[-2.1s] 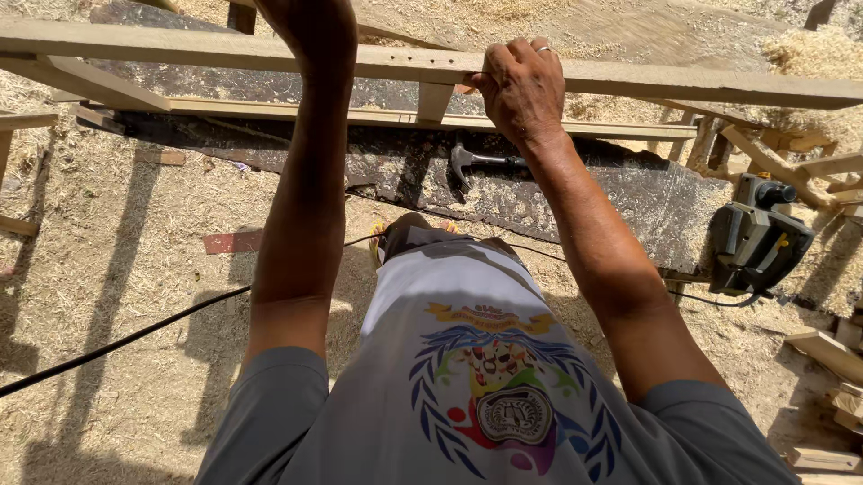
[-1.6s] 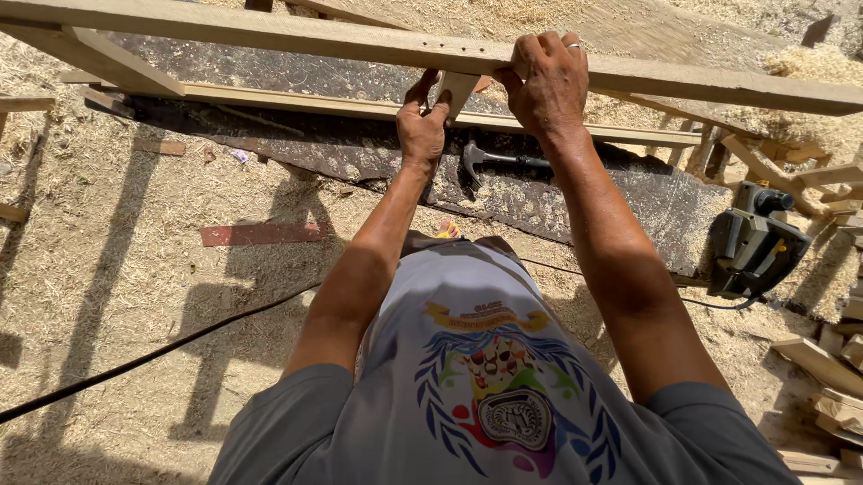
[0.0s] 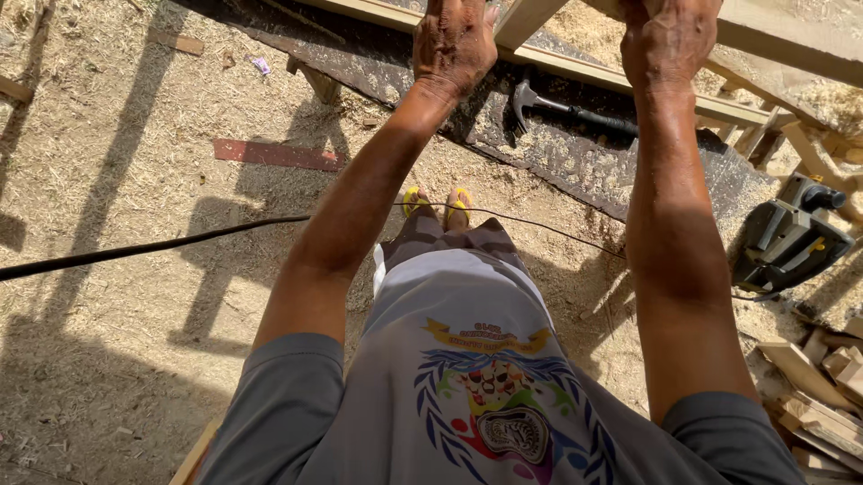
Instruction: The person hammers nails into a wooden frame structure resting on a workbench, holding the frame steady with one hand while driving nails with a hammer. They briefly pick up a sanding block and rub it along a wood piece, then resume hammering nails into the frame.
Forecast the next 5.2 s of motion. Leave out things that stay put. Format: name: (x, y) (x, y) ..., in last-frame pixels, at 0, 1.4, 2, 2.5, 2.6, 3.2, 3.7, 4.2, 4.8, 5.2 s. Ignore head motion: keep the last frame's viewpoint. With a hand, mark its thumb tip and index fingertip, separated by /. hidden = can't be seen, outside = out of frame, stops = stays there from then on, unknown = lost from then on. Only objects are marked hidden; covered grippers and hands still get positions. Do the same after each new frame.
reddish-brown plywood strip: hidden hidden hidden hidden hidden (413, 61) (413, 61) (415, 54) (362, 132) (255, 159)
small bunch of nails: hidden hidden (322, 281) (287, 189) (301, 178) (361, 131) hidden hidden hidden hidden
left hand: (494, 6)/outside (363, 264)/(362, 265) (330, 278)/(331, 276) (295, 189)/(294, 185) (308, 167)/(302, 158) (367, 128)/(369, 120) (400, 109)/(401, 116) (390, 99)/(393, 106) (345, 136)/(344, 141) (267, 155)/(269, 160)

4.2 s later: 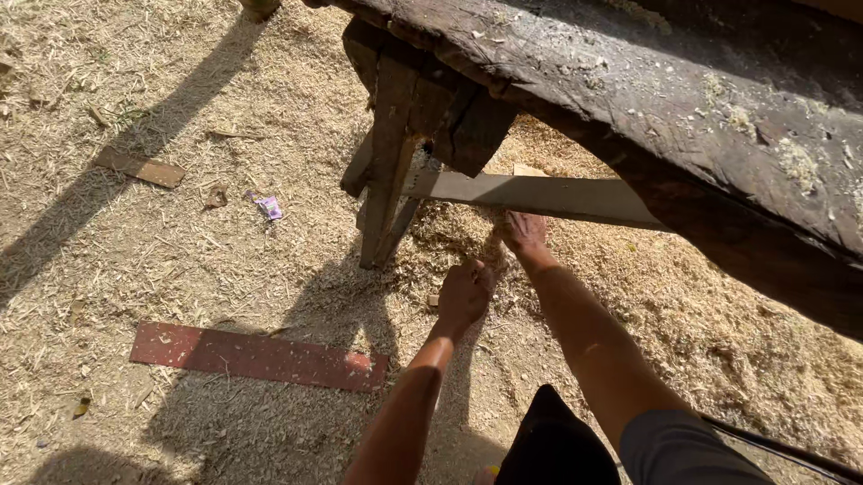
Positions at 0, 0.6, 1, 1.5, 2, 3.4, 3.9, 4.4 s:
reddish-brown plywood strip: (527, 197) (449, 320) (185, 422) hidden hidden outside outside outside
left hand: (490, 262)/(487, 273) (419, 328)/(410, 336) (225, 399)/(229, 405) unknown
right hand: (491, 220)/(496, 196) (434, 333)/(447, 344) (247, 452)/(258, 469) unknown

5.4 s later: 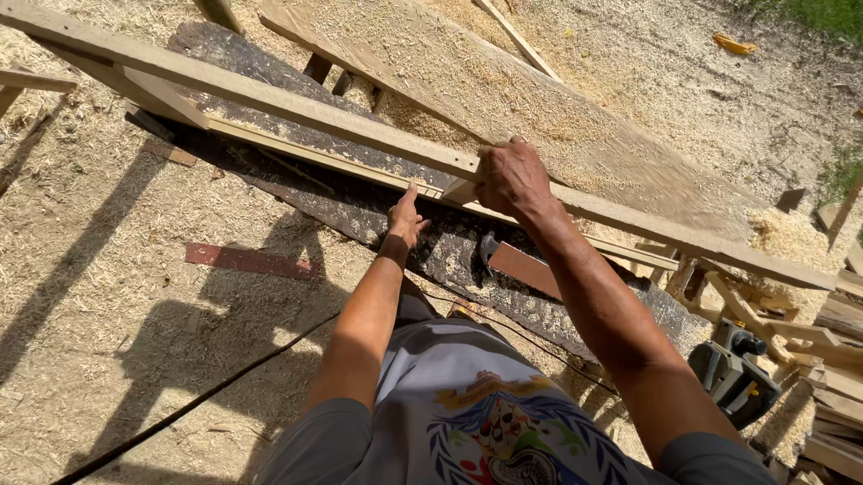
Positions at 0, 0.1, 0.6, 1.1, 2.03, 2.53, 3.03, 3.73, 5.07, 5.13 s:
long wooden frame with crosspieces: (462, 190) (457, 191) (434, 198) (489, 195) (607, 438) (597, 404) (637, 468) outside (475, 220) (466, 212)
left hand: (413, 172)/(415, 192) (407, 169)/(408, 187) (411, 160)/(419, 179) (443, 161)/(426, 174) (581, 328)/(552, 293) unknown
right hand: (483, 177)/(489, 176) (470, 178)/(479, 177) (424, 196)/(445, 181) (473, 210)/(502, 186) (700, 463)/(706, 463) (696, 448)/(687, 446) (700, 432)/(696, 426) (707, 468)/(703, 459) (497, 225)/(497, 228) (497, 217)/(496, 221)

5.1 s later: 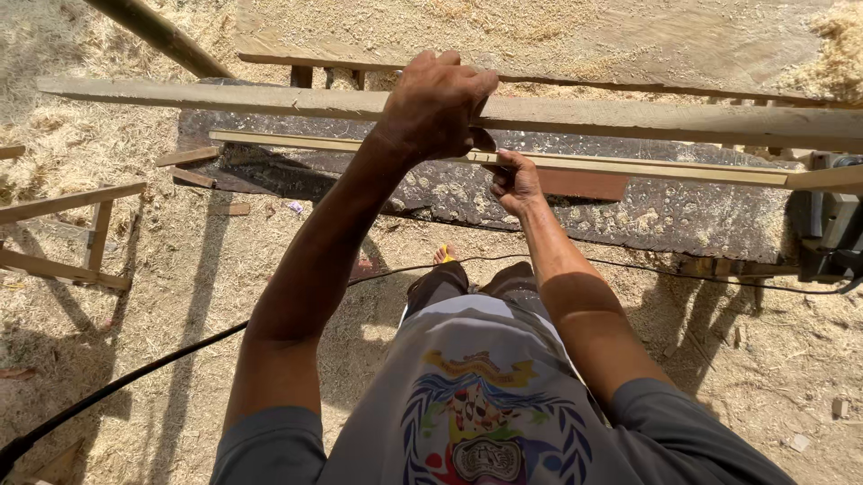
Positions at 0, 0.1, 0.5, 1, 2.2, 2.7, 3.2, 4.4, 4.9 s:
long wooden frame with crosspieces: (467, 139) (457, 132) (455, 98) (466, 78) hidden (462, 70) stops
reddish-brown plywood strip: (574, 183) (574, 183) (574, 183) (574, 183) (574, 183) (574, 183) (574, 183) (520, 124) (515, 80)
left hand: (490, 126)/(471, 106) (467, 119)/(460, 104) (467, 79)/(475, 80) (458, 73)/(468, 70) unknown
right hand: (498, 140)/(499, 144) (495, 133)/(497, 139) (495, 108)/(494, 120) (485, 123)/(482, 129) (495, 146)/(495, 139) (506, 63)/(497, 47) (530, 118)/(520, 117) (523, 114)/(521, 110) (534, 92)/(517, 54)

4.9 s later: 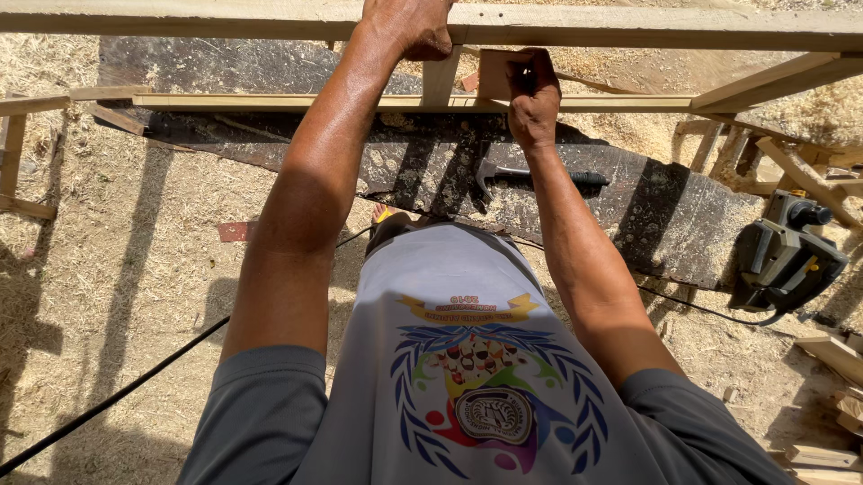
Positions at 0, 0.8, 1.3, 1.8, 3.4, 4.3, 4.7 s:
reddish-brown plywood strip: (502, 75) (481, 3) outside outside (461, 28) (504, 83) (477, 76)
right hand: (520, 92)/(508, 46) outside outside outside (482, 19)/outside (513, 83)/(512, 77) (467, 69)/(467, 60)

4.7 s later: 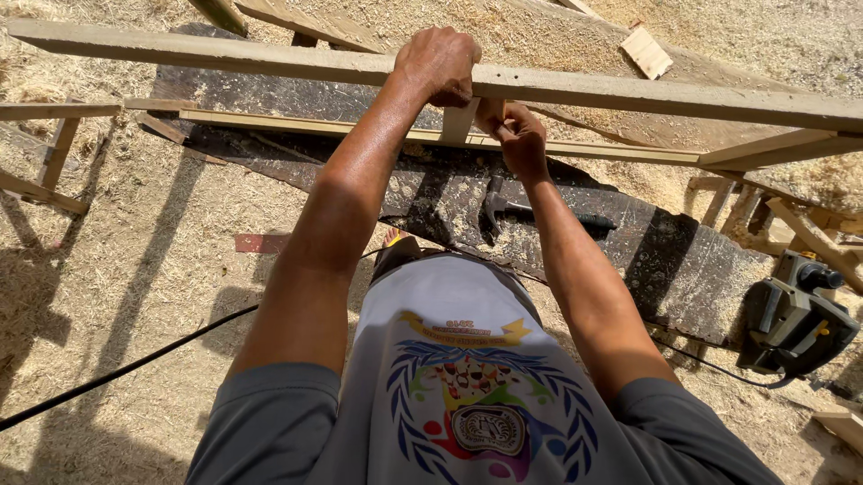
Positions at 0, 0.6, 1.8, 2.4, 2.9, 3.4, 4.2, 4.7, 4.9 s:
left hand: (463, 93)/(464, 73) (471, 84)/(468, 60) (470, 90)/(469, 64) (463, 92)/(464, 76) (466, 104)/(446, 87) (467, 103)/(449, 85) (477, 108)/(493, 73) (483, 103)/(495, 73) (486, 96)/(500, 67)
right hand: (483, 110)/(484, 101) (495, 97)/(488, 84) (485, 90)/(478, 83) (472, 93)/(470, 81) (467, 107)/(466, 95) (467, 99)/(465, 91) (463, 114)/(472, 105) (442, 105)/(497, 68) (443, 94)/(502, 57)

